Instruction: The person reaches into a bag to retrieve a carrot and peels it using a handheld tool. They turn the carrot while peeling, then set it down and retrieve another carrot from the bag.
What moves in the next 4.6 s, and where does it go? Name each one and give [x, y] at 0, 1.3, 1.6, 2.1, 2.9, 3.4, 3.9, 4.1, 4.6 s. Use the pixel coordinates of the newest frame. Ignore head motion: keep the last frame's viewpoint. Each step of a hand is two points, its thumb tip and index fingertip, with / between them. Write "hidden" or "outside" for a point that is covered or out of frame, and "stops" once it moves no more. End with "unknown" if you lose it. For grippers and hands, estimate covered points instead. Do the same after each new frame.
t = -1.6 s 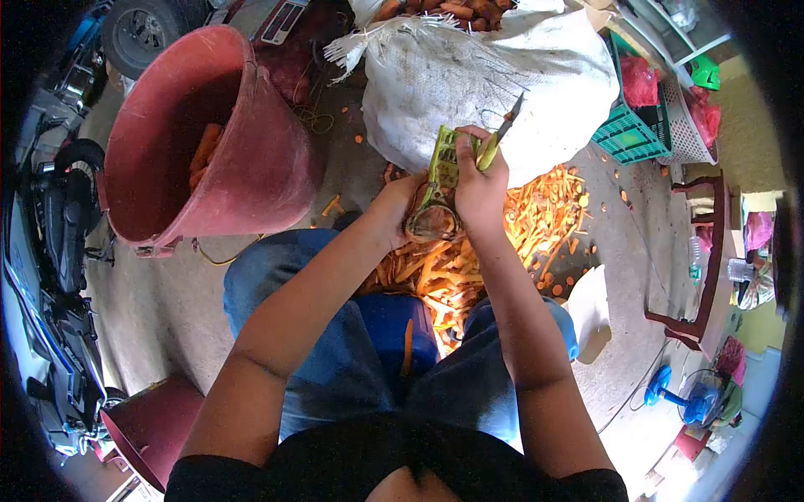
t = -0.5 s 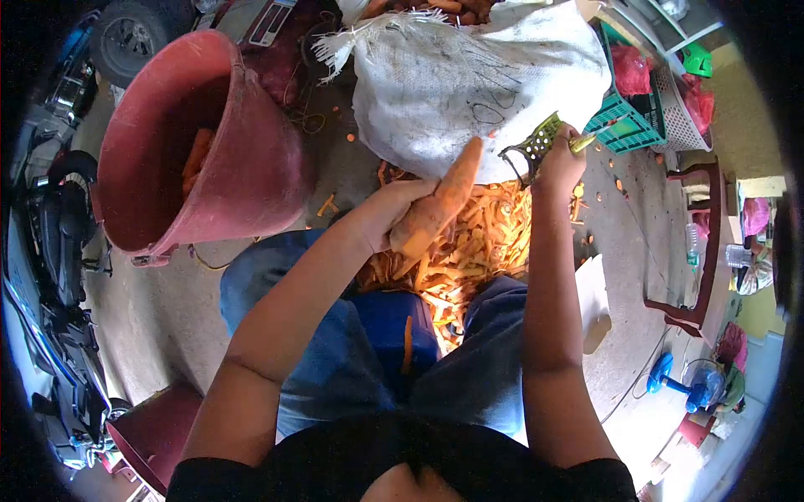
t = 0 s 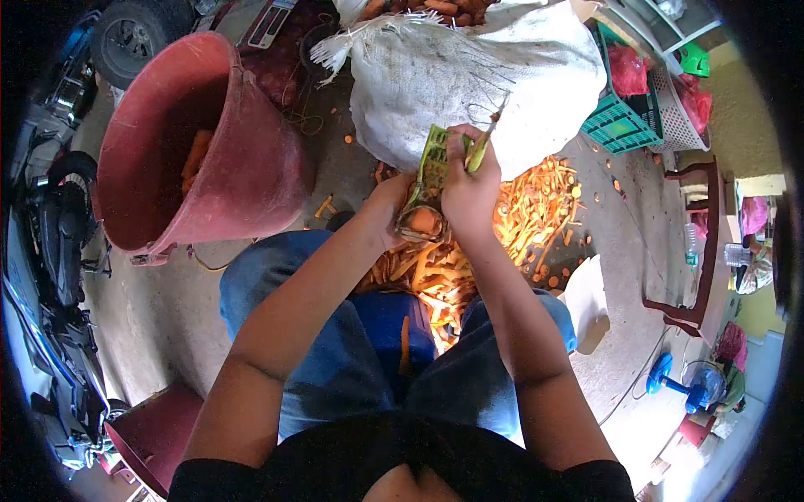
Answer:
large orange carrot: [426, 218] [437, 205] [426, 184] [428, 209] [434, 201] [432, 196] [409, 199] [413, 187] [412, 178]
green peeler with grater: [431, 177] [529, 150] [473, 149] [436, 177] [539, 145] [475, 148] [425, 179] [432, 176] [437, 171]
green-handled knife: [482, 143] [581, 133] [540, 119] [481, 147] [596, 140] [541, 120] [485, 136] [482, 144] [503, 128]
left hand: [416, 166]/[440, 177] [434, 190]/[450, 211] [419, 163]/[446, 181] [421, 164]/[444, 177] [430, 185]/[446, 208] [433, 176]/[449, 186] [412, 166]/[440, 173] stops
right hand: [456, 138]/[453, 136] [560, 126]/[559, 128] [504, 116]/[496, 117] [461, 138]/[465, 136] [567, 129]/[558, 133] [506, 113]/[497, 114] [449, 134]/[443, 143] [458, 134]/[453, 145] [466, 126]/[456, 136]

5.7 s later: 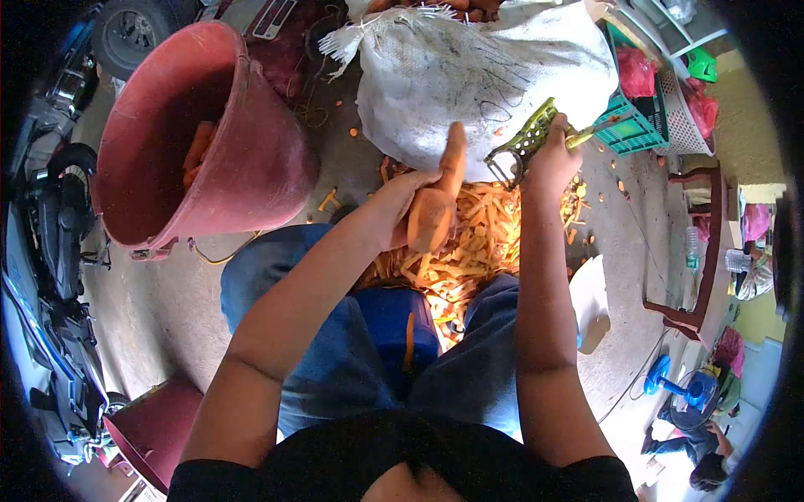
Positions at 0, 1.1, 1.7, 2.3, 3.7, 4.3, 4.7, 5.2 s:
large orange carrot: [440, 195] [440, 194] [443, 192] [435, 180] [430, 180] [446, 224] [439, 194] [430, 183]
green peeler with grater: [524, 141] [487, 151] [499, 151] [476, 160] [491, 153] [489, 150] [541, 139] [474, 158]
green-handled knife: [590, 132] [552, 122] [552, 127] [546, 128] [565, 126] [539, 139] [606, 142] [549, 127]
left hand: [437, 170]/[454, 192] [442, 183]/[448, 189] [443, 171]/[452, 186] [432, 154]/[449, 165] [429, 154]/[443, 168] [448, 176]/[470, 194] [443, 164]/[457, 187] [422, 158]/[447, 167]
right hand: [561, 117]/[549, 119] [516, 118]/[509, 123] [522, 118]/[505, 123] [513, 122]/[492, 136] [527, 117]/[509, 130] [525, 123]/[513, 134] [582, 122]/[561, 129] [511, 117]/[496, 129]

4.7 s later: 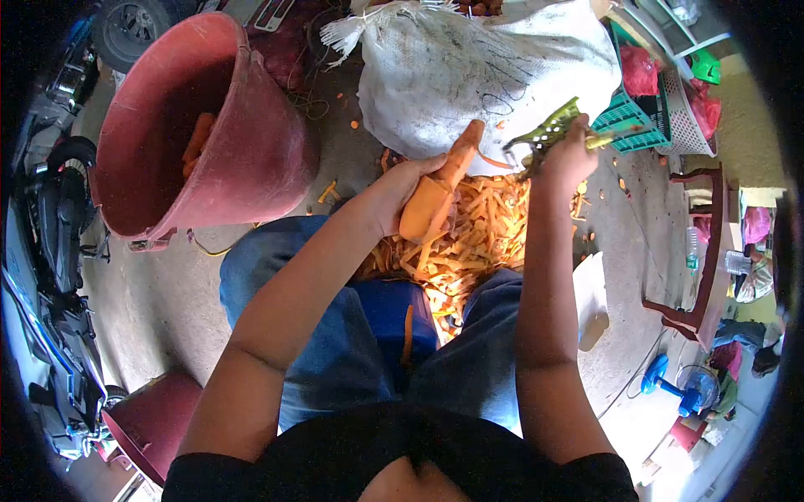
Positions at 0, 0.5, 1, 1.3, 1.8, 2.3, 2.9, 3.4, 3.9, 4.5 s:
large orange carrot: [440, 186] [430, 175] [455, 218] [455, 211] [443, 195] [446, 203] [448, 194] [459, 190] [442, 187] [473, 165]
green peeler with grater: [543, 133] [475, 149] [525, 132] [539, 131] [537, 134] [513, 134] [499, 133] [592, 137] [487, 136] [564, 126]
green-handled knife: [608, 137] [552, 120] [580, 131] [600, 128] [600, 129] [580, 133] [538, 143] [630, 156] [527, 139] [610, 137]
left hand: [444, 155]/[458, 179] [423, 149]/[448, 159] [453, 181]/[466, 200] [461, 176]/[470, 197] [452, 178]/[459, 178] [464, 206]/[462, 162] [469, 215]/[463, 165] [456, 242]/[453, 176] [458, 211]/[446, 161] [465, 211]/[455, 183]
right hand: [585, 116]/[563, 123] [513, 109]/[497, 121] [558, 113]/[542, 121] [576, 112]/[562, 116] [571, 111]/[559, 122] [543, 109]/[536, 111] [510, 123]/[516, 126] [610, 129]/[606, 126] [502, 123]/[510, 117] [591, 119]/[593, 118]

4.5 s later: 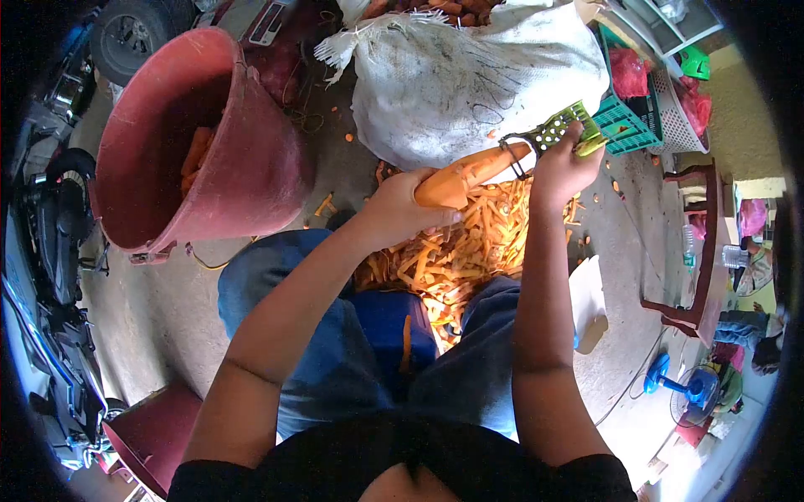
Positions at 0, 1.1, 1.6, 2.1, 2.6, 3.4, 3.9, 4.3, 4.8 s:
large orange carrot: [465, 176] [447, 192] [465, 192] [462, 191] [470, 196] [447, 192] [449, 197] [457, 194] [464, 199]
green peeler with grater: [553, 133] [509, 143] [600, 149] [547, 136] [571, 139] [504, 149] [501, 150] [524, 138] [542, 134]
green-handled knife: [598, 142] [557, 152] [640, 171] [598, 158] [608, 158] [546, 165] [529, 167] [547, 153] [592, 144]
left hand: [458, 221]/[447, 193] [456, 226]/[444, 179] [451, 228]/[453, 200] [449, 200]/[454, 192] [460, 236]/[456, 216] [460, 225]/[448, 193] [463, 226]/[448, 189] [459, 236]/[443, 200] [463, 228]/[457, 213]
right hand: [579, 125]/[580, 124] [533, 131]/[546, 124] [624, 147]/[624, 148] [572, 128]/[571, 124] [593, 136]/[599, 136] [522, 138]/[542, 127] [516, 146]/[536, 131] [541, 138]/[560, 131] [562, 128]/[565, 124]

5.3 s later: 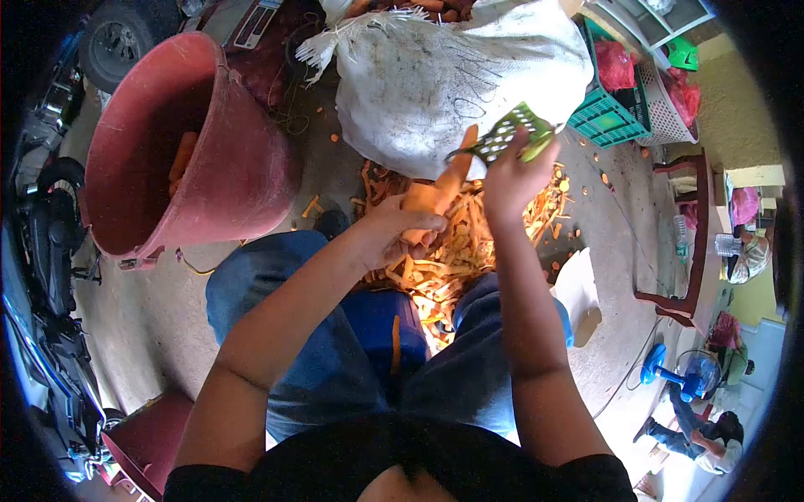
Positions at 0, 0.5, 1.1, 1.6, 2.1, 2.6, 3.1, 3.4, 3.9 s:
large orange carrot: [440, 191] [441, 186] [456, 200] [443, 184] [430, 192] [456, 200] [439, 191] [428, 156] [419, 129]
green peeler with grater: [502, 134] [517, 130] [548, 131] [517, 128] [477, 143] [570, 144] [494, 134] [501, 139] [441, 212]
green-handled knife: [541, 144] [579, 137] [588, 141] [572, 132] [510, 155] [606, 152] [543, 135] [538, 132] [419, 172]
left hand: [439, 220]/[443, 211] [437, 219]/[443, 205] [438, 253]/[443, 224] [437, 229]/[428, 194] [439, 223]/[422, 177] [436, 239]/[423, 194] [436, 232]/[422, 187] [428, 206]/[409, 163] [421, 189]/[402, 135]
right hand: [528, 130]/[535, 126] [539, 119]/[535, 117] [573, 125]/[579, 127] [539, 116]/[540, 116] [496, 133]/[514, 121] [594, 137]/[601, 140] [515, 121]/[519, 116] [514, 124]/[522, 113] [439, 187]/[437, 166]

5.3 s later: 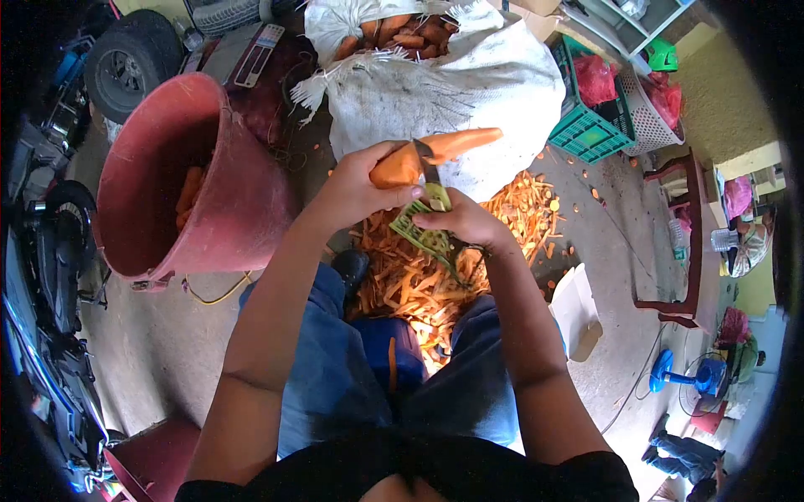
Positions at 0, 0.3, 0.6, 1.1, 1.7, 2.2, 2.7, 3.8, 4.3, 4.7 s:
large orange carrot: [433, 152] [452, 135] [439, 137] [435, 151] [426, 157] [434, 170] [443, 176] [439, 153] [430, 141] [430, 140]
green peeler with grater: [427, 235] [442, 231] [447, 215] [431, 232] [419, 231] [416, 243] [428, 249] [426, 227] [435, 224] [432, 222]
green-handled knife: [431, 174] [450, 172] [455, 165] [434, 177] [422, 181] [424, 191] [430, 195] [433, 177] [444, 172] [432, 180]
left hand: [416, 192]/[413, 156] [441, 180]/[437, 140] [430, 184]/[425, 149] [415, 192]/[418, 156] [406, 196]/[407, 159] [413, 205]/[417, 177] [420, 210]/[416, 193] [427, 185]/[421, 171] [421, 177]/[418, 153] [421, 180]/[418, 147]
right hand: [412, 220]/[405, 212] [430, 214]/[418, 202] [438, 195]/[436, 192] [418, 218]/[411, 211] [406, 217]/[398, 200] [403, 230]/[392, 213] [413, 239]/[399, 220] [420, 210]/[418, 205] [425, 205]/[423, 202] [426, 207]/[428, 204]

